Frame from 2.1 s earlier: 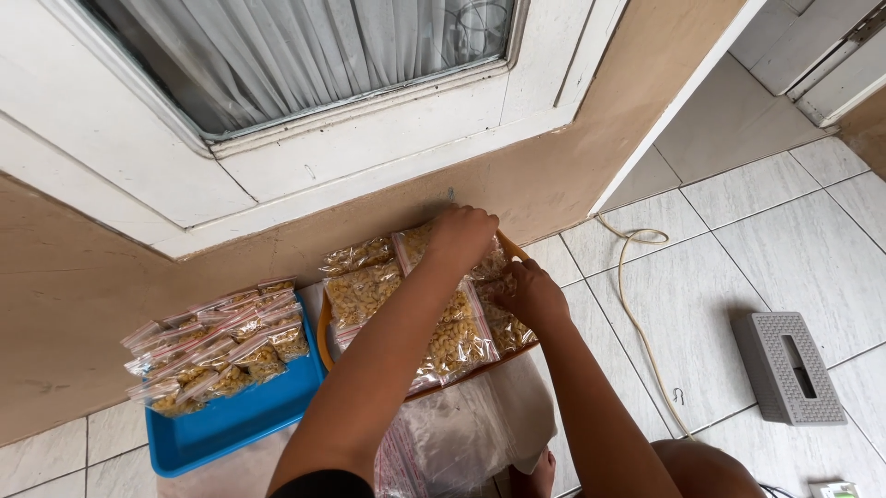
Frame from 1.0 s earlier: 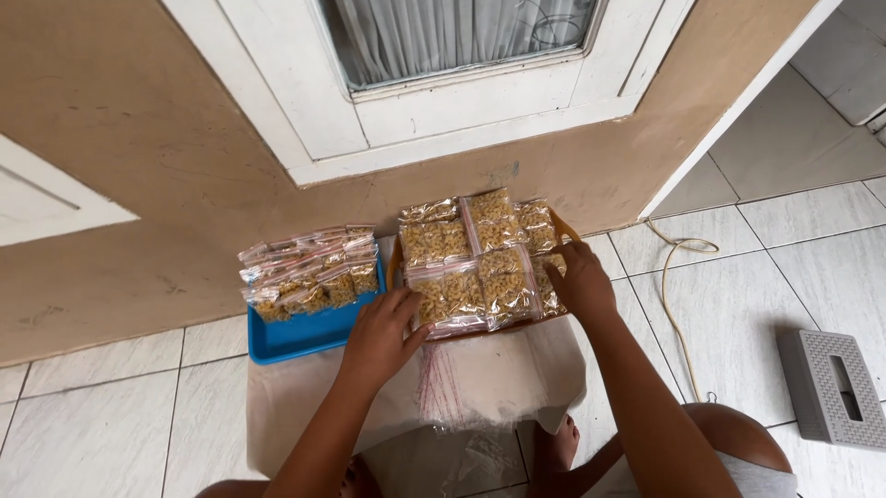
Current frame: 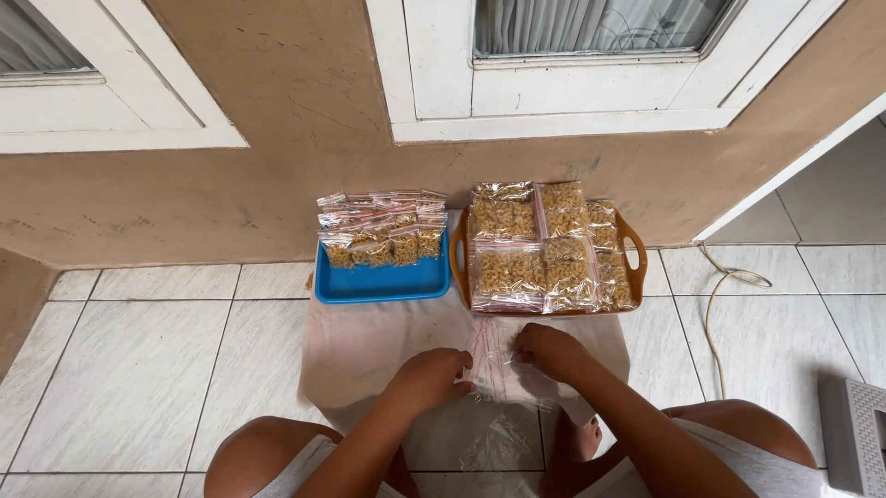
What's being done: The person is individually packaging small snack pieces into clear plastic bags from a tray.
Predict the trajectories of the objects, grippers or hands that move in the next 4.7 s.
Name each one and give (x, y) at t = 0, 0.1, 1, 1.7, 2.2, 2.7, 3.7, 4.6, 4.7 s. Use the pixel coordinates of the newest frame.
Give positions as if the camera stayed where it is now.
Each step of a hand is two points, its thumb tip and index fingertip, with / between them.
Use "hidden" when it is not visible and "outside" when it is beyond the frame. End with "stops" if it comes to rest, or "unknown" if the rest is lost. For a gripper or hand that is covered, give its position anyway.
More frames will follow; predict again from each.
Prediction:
large clear zip bag: (501, 362) (502, 359) (469, 299) (463, 320) (470, 334) (468, 314) (483, 294) (458, 323) (459, 323)
left hand: (470, 389)/(468, 370) (474, 391)/(473, 372) (471, 318)/(483, 310) (463, 348)/(456, 336) (442, 341)/(442, 318) (398, 321)/(430, 301) (446, 351)/(441, 310) (410, 317)/(449, 294) (408, 317)/(452, 299)
right hand: (522, 359)/(518, 358) (523, 347)/(523, 348) (502, 325)/(480, 307) (493, 326)/(486, 306) (505, 321)/(498, 316) (494, 314)/(486, 315) (513, 294)/(495, 301) (487, 326)/(459, 320) (488, 325)/(461, 320)

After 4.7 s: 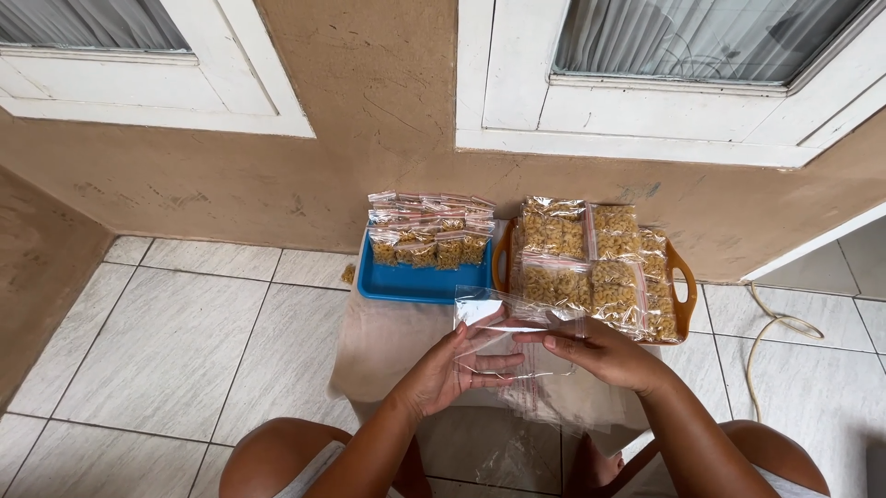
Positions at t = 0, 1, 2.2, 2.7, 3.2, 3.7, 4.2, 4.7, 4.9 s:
large clear zip bag: (512, 336) (503, 337) (375, 261) (375, 261) (374, 258) (374, 257) (379, 264) stops
small yellow snack packet: (448, 252) (448, 252) hidden hidden (445, 262) (445, 271) (451, 290) (463, 297) (460, 301)
left hand: (464, 324)/(505, 311) (475, 324)/(500, 316) (324, 272)/(364, 249) (320, 272)/(360, 246) (322, 272)/(362, 247) (323, 272)/(362, 247) (323, 274)/(365, 248) (318, 278)/(363, 250) (315, 279)/(362, 251)
right hand: (544, 342)/(513, 333) (540, 349)/(509, 342) (463, 252)/(467, 230) (459, 254)/(463, 252) (440, 274)/(455, 251) (440, 273)/(447, 268) (457, 274)/(457, 281) (453, 309)/(468, 274) (453, 310)/(470, 278)

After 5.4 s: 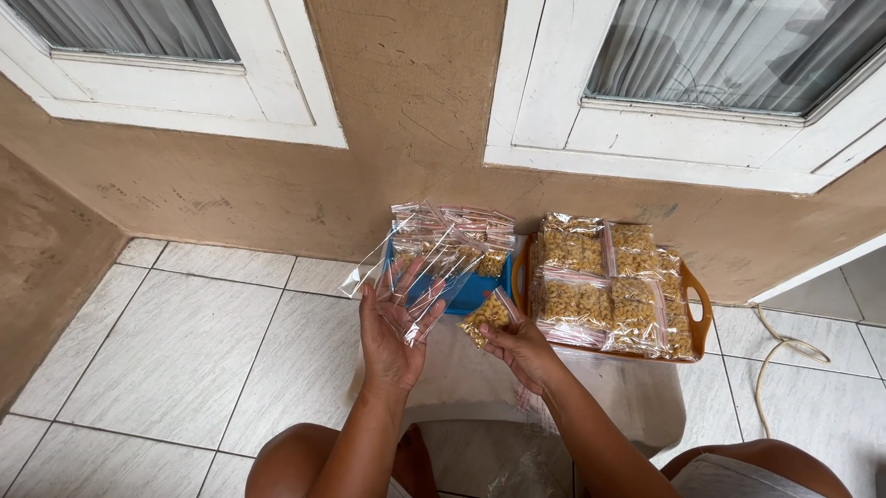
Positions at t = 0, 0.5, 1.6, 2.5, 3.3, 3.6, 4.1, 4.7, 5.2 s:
large clear zip bag: (414, 273) (418, 272) (480, 304) (540, 350) (554, 345) (558, 350) (558, 348) (562, 338) (568, 334)
small yellow snack packet: (489, 317) (497, 327) (587, 292) (542, 347) (538, 355) (539, 360) (539, 365) (537, 360) (539, 352)
left hand: (359, 284)/(399, 259) (362, 284)/(402, 260) (442, 300)/(461, 285) (499, 329)/(532, 324) (510, 332)/(523, 326) (528, 350)/(530, 342) (522, 341)/(539, 333) (517, 337)/(509, 336) (535, 360)/(536, 331)
right hand: (478, 329)/(488, 296) (493, 324)/(493, 318) (604, 290)/(594, 292) (574, 341)/(575, 357) (579, 357)/(544, 323) (589, 361)/(551, 343) (585, 366)/(548, 355) (599, 365)/(551, 339) (609, 356)/(562, 344)

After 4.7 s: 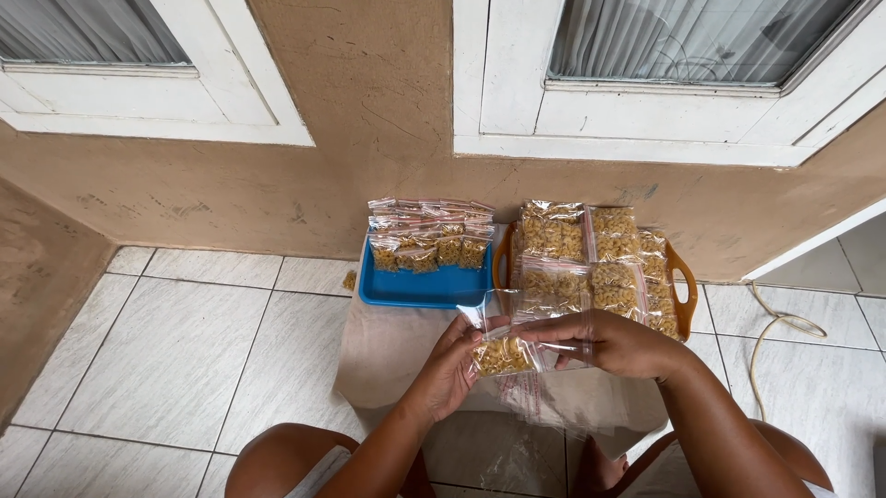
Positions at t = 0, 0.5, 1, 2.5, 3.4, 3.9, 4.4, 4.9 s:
large clear zip bag: (529, 332) (536, 327) (535, 330) (514, 312) (444, 277) (449, 281) (469, 297) (481, 306)
small yellow snack packet: (504, 356) (507, 347) (502, 349) (495, 341) (455, 308) (455, 314) (464, 328) (467, 334)
left hand: (483, 332)/(477, 332) (504, 354)/(506, 325) (498, 349)/(502, 328) (497, 348)/(486, 333) (448, 310)/(444, 288) (461, 324)/(445, 293) (480, 336)/(465, 305) (479, 339)/(470, 311)
right hand: (566, 358)/(516, 333) (577, 348)/(528, 337) (549, 353)/(517, 341) (563, 341)/(532, 330) (508, 276)/(498, 264) (517, 298)/(510, 281) (520, 328)/(511, 309) (515, 345)/(494, 322)

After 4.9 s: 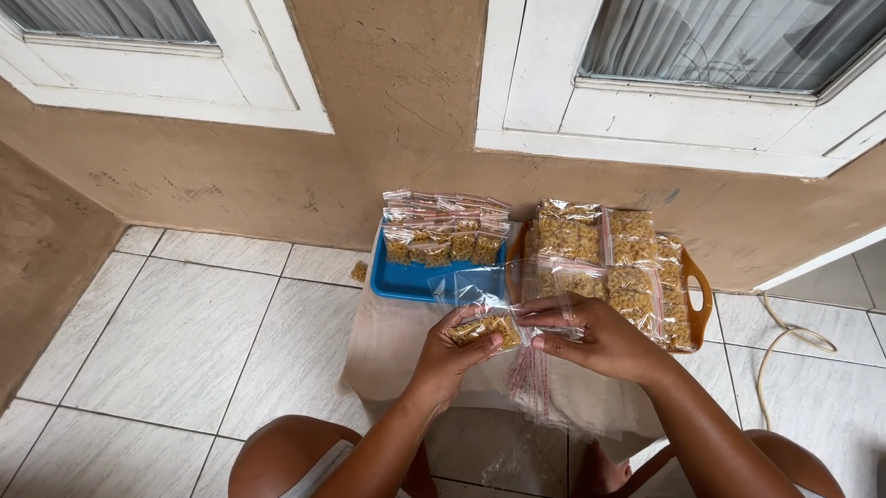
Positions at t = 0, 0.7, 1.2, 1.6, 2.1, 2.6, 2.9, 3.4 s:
large clear zip bag: (501, 304) (444, 259) (377, 229) (374, 228) (375, 228) (372, 229) (368, 230) (364, 231)
small yellow snack packet: (485, 332) (439, 292) (388, 264) (385, 264) (386, 264) (383, 267) (378, 268) (375, 269)
small yellow snack packet: (487, 246) (487, 246) (487, 246) (482, 249) (476, 253) (470, 269) (464, 281) (457, 281)
left hand: (498, 338)/(487, 308) (440, 288)/(433, 270) (380, 266)/(373, 248) (378, 265)/(372, 246) (379, 266)/(373, 246) (375, 266)/(368, 246) (371, 268)/(364, 248) (366, 267)/(359, 247)
right hand: (536, 346)/(515, 321) (551, 257)/(533, 252) (496, 246)/(508, 227) (488, 253)/(497, 252) (472, 264)/(477, 250) (461, 271)/(474, 280) (455, 280)/(462, 277) (452, 279)/(459, 279)

